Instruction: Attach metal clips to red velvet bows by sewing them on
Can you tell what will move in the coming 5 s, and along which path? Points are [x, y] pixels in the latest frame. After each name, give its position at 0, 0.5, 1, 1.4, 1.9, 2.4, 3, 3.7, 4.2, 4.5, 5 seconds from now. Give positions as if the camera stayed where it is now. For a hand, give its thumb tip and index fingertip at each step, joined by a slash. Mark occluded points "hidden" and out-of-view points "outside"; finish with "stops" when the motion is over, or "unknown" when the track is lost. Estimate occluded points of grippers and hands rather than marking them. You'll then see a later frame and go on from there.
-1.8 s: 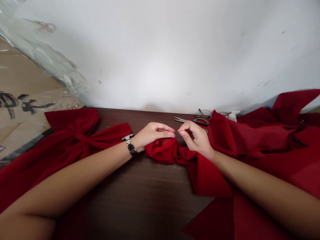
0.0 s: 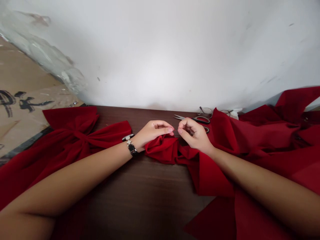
left hand: [176, 130]/[174, 131] [177, 133]/[176, 135] [176, 132]/[173, 132] [176, 134]/[172, 132] [175, 134]/[170, 130] [172, 133]/[169, 133] [172, 132]/[169, 130] [175, 136]/[172, 138] [174, 135]/[168, 137] [173, 128]/[166, 132] [176, 130]/[170, 133]
right hand: [178, 131]/[181, 132] [178, 130]/[179, 132] [176, 137]/[179, 139] [176, 138]/[181, 139] [173, 135]/[174, 137] [174, 135]/[176, 138] [174, 133]/[173, 131] [176, 129]/[178, 134] [181, 133]/[184, 135] [179, 128]/[180, 132] [177, 128]/[178, 133]

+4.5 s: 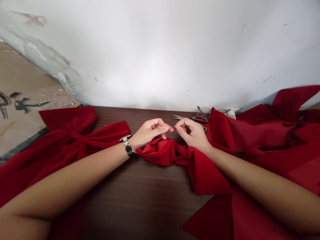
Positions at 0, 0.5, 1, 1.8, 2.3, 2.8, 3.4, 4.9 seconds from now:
scissors with black and red handles: [191, 119] [191, 119] [191, 119] [189, 121] [197, 118] [195, 138] [190, 140] [188, 139]
left hand: [170, 128]/[164, 132] [173, 130]/[168, 133] [170, 125]/[168, 118] [173, 129]/[168, 132] [170, 126]/[164, 129] stops
right hand: [177, 128]/[178, 132] [175, 128]/[176, 133] [167, 136]/[167, 138] [189, 122]/[189, 122] [197, 122]/[201, 124] [202, 149]/[206, 142] [195, 150]/[199, 142] [194, 152]/[192, 143]

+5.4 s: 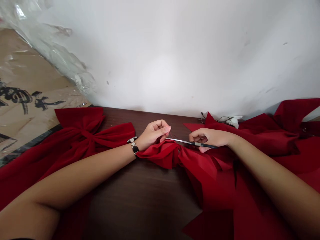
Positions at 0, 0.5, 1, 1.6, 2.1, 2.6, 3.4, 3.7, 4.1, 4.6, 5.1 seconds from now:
scissors with black and red handles: [193, 143] [194, 144] [192, 146] [193, 118] [188, 121] [190, 127] stops
left hand: [173, 128]/[166, 132] [173, 128]/[166, 131] [177, 130]/[171, 134] [168, 117]/[162, 121] unknown
right hand: [198, 156]/[196, 147] [199, 157]/[197, 147] [196, 159]/[197, 149] [189, 127]/[194, 125] [191, 128]/[191, 124] [194, 128]/[192, 125] [192, 149]/[190, 150] [189, 141]/[188, 144] [185, 140]/[187, 139] [185, 136]/[183, 132] [192, 131]/[193, 130]

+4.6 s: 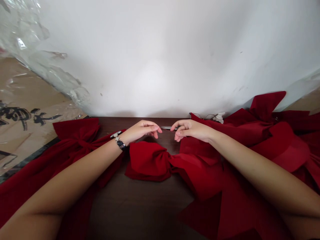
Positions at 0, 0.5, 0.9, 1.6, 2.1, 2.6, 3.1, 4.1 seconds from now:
left hand: [161, 129]/[161, 133] [155, 122]/[154, 128] [167, 135]/[170, 134] [163, 144]/[161, 153] [161, 139]/[158, 148] [157, 140]/[153, 148] [146, 142]/[142, 146] [154, 157]/[157, 152]
right hand: [174, 136]/[173, 133] [180, 130]/[182, 129] [171, 131]/[172, 132] [169, 144]/[167, 148] [164, 151]/[164, 153] [166, 152]/[167, 156] [196, 119]/[196, 118] outside

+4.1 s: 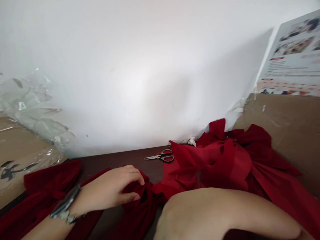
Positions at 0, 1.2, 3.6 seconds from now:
left hand: [139, 192]/[142, 186] [141, 171]/[139, 174] unknown
right hand: outside [144, 175]/[146, 177] [153, 169]/[155, 168]

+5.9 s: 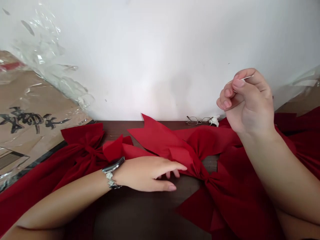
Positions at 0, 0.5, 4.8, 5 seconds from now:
red velvet bow: [199, 170] [194, 165] [186, 179] [186, 179]
sewing needle: [246, 77] [197, 111] hidden hidden
left hand: [176, 189]/[188, 171] [164, 153]/[180, 151] [172, 175]/[174, 161] [172, 186]/[181, 162]
right hand: [231, 85]/[239, 84] [197, 111]/[204, 111] unknown

